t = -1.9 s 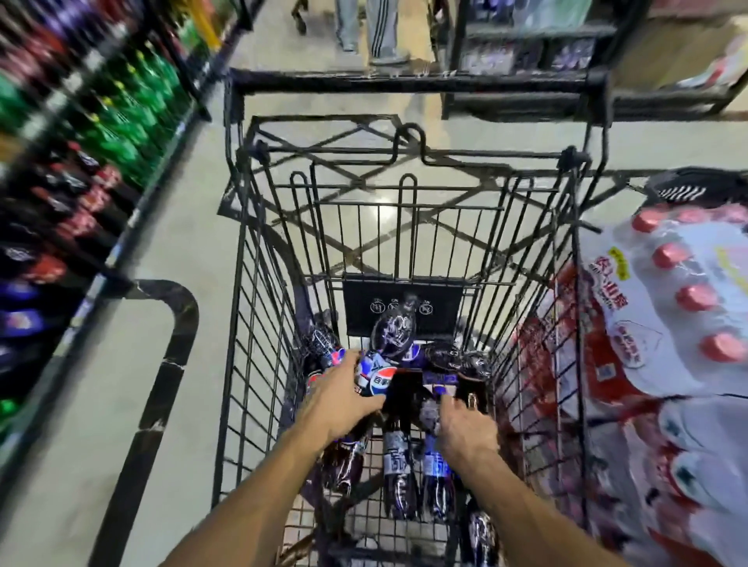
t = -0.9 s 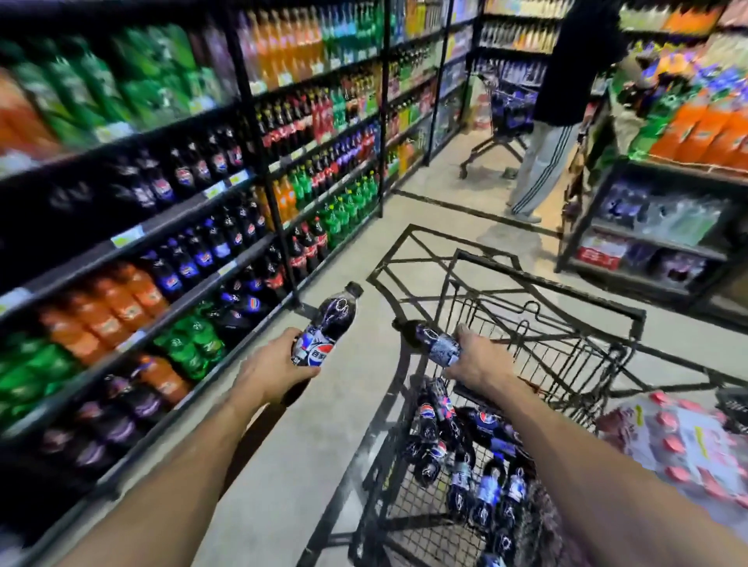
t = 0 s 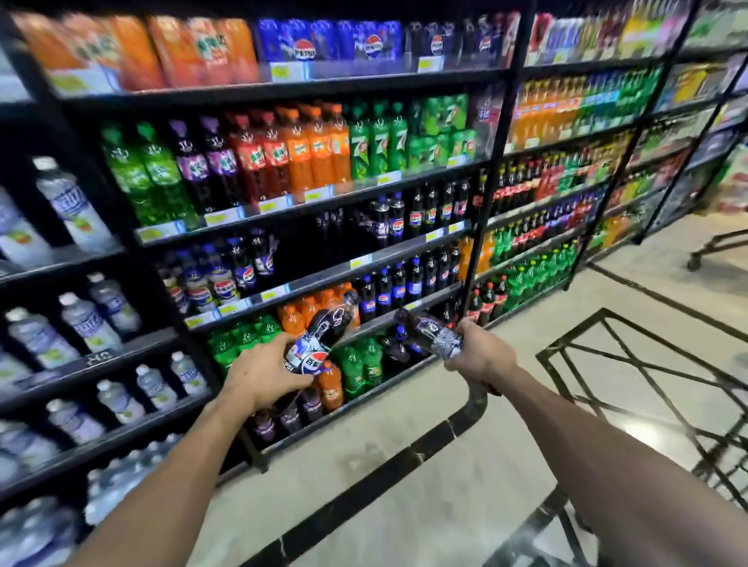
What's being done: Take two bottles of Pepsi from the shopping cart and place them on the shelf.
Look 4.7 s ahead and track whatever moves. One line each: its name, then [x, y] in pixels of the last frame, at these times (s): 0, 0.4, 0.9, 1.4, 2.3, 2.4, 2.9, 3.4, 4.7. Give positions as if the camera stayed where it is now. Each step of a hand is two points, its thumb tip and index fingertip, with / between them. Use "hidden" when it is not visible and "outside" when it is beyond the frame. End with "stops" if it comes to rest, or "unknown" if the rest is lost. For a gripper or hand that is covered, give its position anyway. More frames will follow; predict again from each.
black-cap Pepsi bottle: [313, 348] [317, 302] [312, 275] [326, 252] [327, 230] [324, 232] [325, 234] [327, 230] [330, 230]
black-cap Pepsi bottle: [442, 340] [406, 283] [377, 258] [379, 243] [358, 221] [354, 220] [347, 227] stops
left hand: [316, 377]/[300, 339] [321, 324]/[299, 296] [322, 293]/[302, 281] [333, 271]/[323, 264] [335, 235]/[329, 234] [334, 237]/[325, 234] [336, 242]/[320, 232] [336, 239]/[323, 231] [338, 236]/[321, 232]
right hand: [445, 365]/[460, 339] [409, 304]/[419, 282] [374, 275]/[390, 263] [373, 256]/[387, 254] [351, 228]/[359, 220] [348, 227]/[355, 218] [340, 238]/[349, 224] [340, 235]/[351, 223] [341, 238]/[353, 231]

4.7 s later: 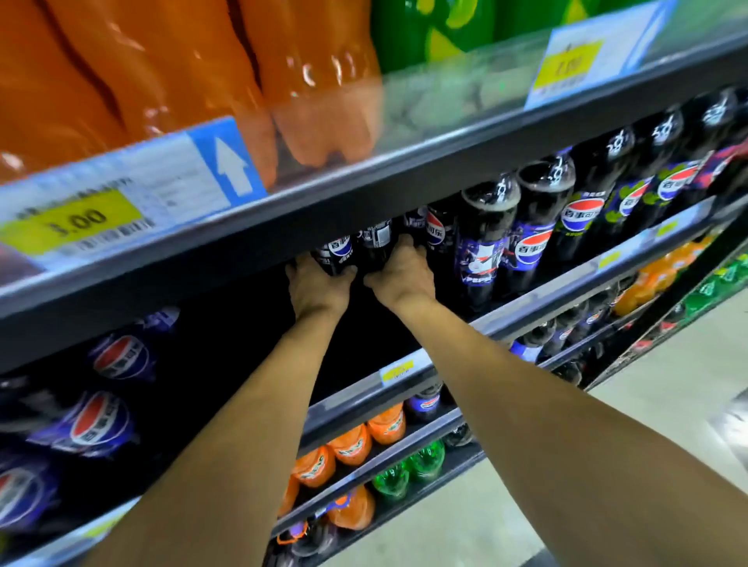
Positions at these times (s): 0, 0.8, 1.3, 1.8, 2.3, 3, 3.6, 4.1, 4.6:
black-cap Pepsi bottle: [334, 249] [321, 258] stops
left hand: [357, 267]/[315, 250] outside unknown
right hand: [363, 273]/[396, 246] outside unknown

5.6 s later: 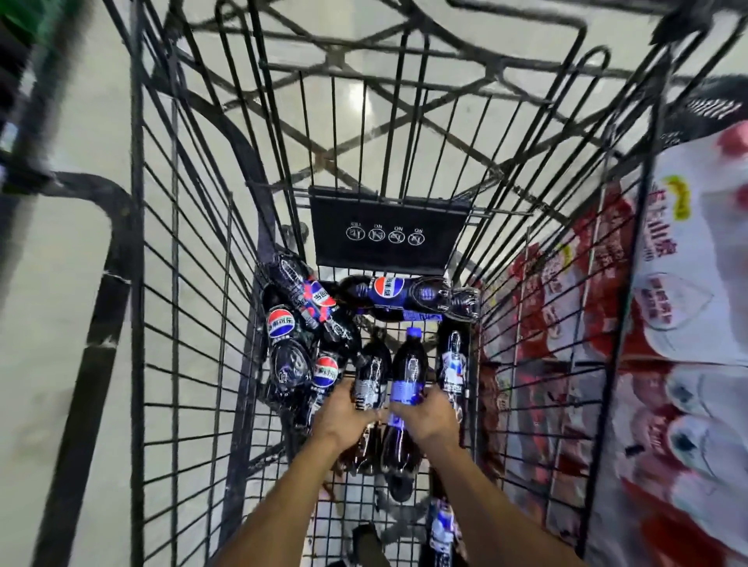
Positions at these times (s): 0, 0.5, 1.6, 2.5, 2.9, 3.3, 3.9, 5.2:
black-cap Pepsi bottle: [369, 395] [267, 510] hidden hidden hidden hidden hidden hidden
blue-cap Pepsi bottle: [406, 393] [393, 419] hidden hidden hidden hidden hidden hidden
left hand: [387, 414]/[353, 382] [313, 544]/[271, 487] unknown
right hand: [387, 402]/[409, 406] [382, 476]/[412, 439] unknown

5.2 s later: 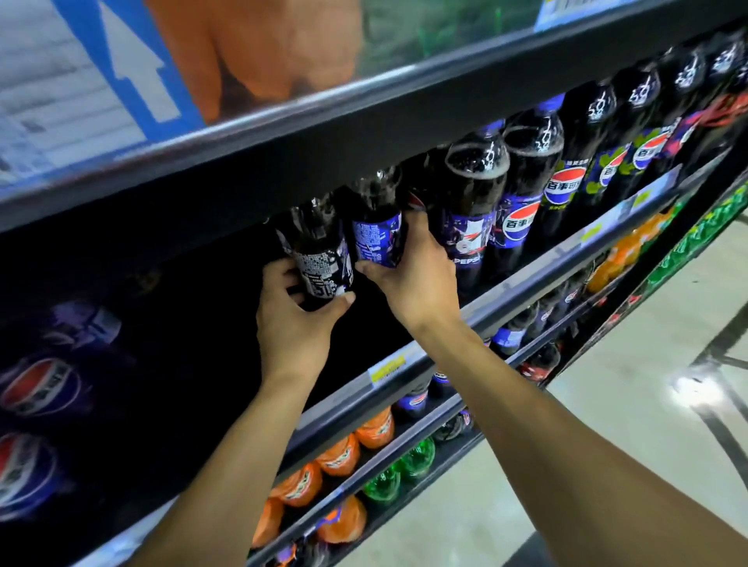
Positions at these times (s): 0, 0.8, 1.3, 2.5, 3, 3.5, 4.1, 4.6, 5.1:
left hand: [353, 291]/[306, 261] [347, 282]/[312, 256] outside/[296, 474] unknown
right hand: [357, 263]/[398, 223] [379, 261]/[406, 219] [454, 517]/[428, 420] unknown

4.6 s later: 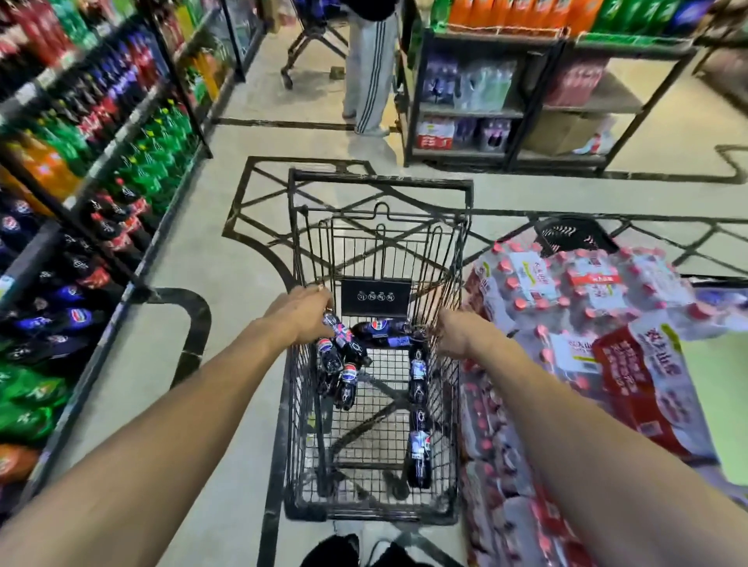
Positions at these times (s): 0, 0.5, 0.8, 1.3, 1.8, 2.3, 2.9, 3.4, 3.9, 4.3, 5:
Pepsi bottle with pink-accented label: [344, 337] [344, 337] [344, 337] [344, 337] [341, 337] [343, 338] [333, 313] [180, 347] outside outside outside
Pepsi bottle with black-and-white label: [420, 445] [420, 445] [420, 445] [420, 445] [415, 432] [400, 428] [389, 330] [312, 289] [97, 388] outside outside
left hand: [335, 333]/[329, 304] [345, 366]/[340, 346] [355, 390]/[352, 375] [345, 348]/[345, 329] [341, 348]/[357, 330] [347, 349]/[357, 330] [346, 324]/[328, 314] [209, 343]/[176, 343] outside outside outside
right hand: [442, 352]/[442, 331] [418, 386]/[423, 369] [409, 416]/[415, 404] [416, 428]/[424, 409] [412, 432]/[430, 409] [393, 433]/[406, 421] [379, 332]/[389, 319] [302, 308]/[313, 283] [71, 402]/[91, 349] outside outside

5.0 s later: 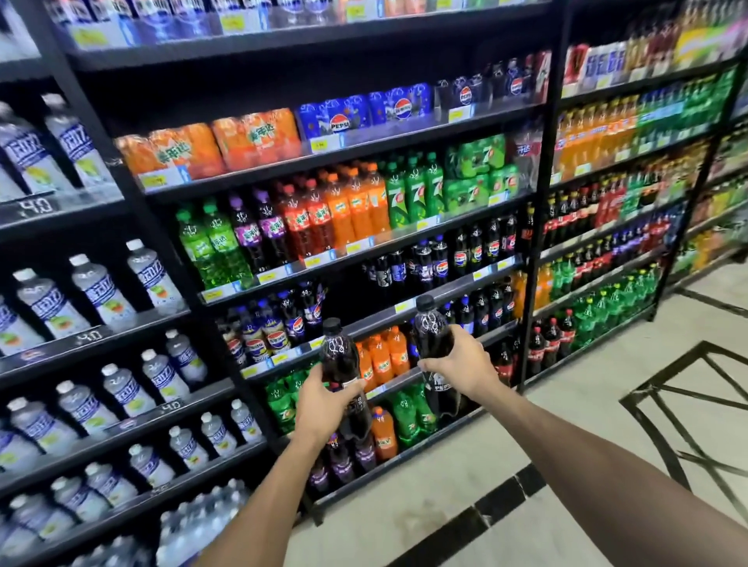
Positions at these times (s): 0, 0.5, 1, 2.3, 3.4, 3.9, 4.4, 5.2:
Pepsi bottle with pink-accented label: [342, 376] [358, 326] [366, 291] [382, 280] [389, 279] stops
Pepsi bottle with black-and-white label: [437, 357] [434, 316] [433, 283] [407, 269] stops
left hand: [371, 376]/[333, 360] [375, 328]/[357, 319] [381, 290]/[366, 286] [388, 269]/[378, 277] [399, 281]/[385, 278] [394, 295]/[386, 287] [412, 283]/[409, 267] [464, 307]/[463, 280]
right hand: [418, 365]/[438, 341] [417, 317]/[439, 296] [420, 285]/[436, 271] [399, 264]/[405, 264] [402, 274]/[409, 269] [420, 294]/[420, 286] [443, 275]/[443, 265] [486, 297]/[487, 283]

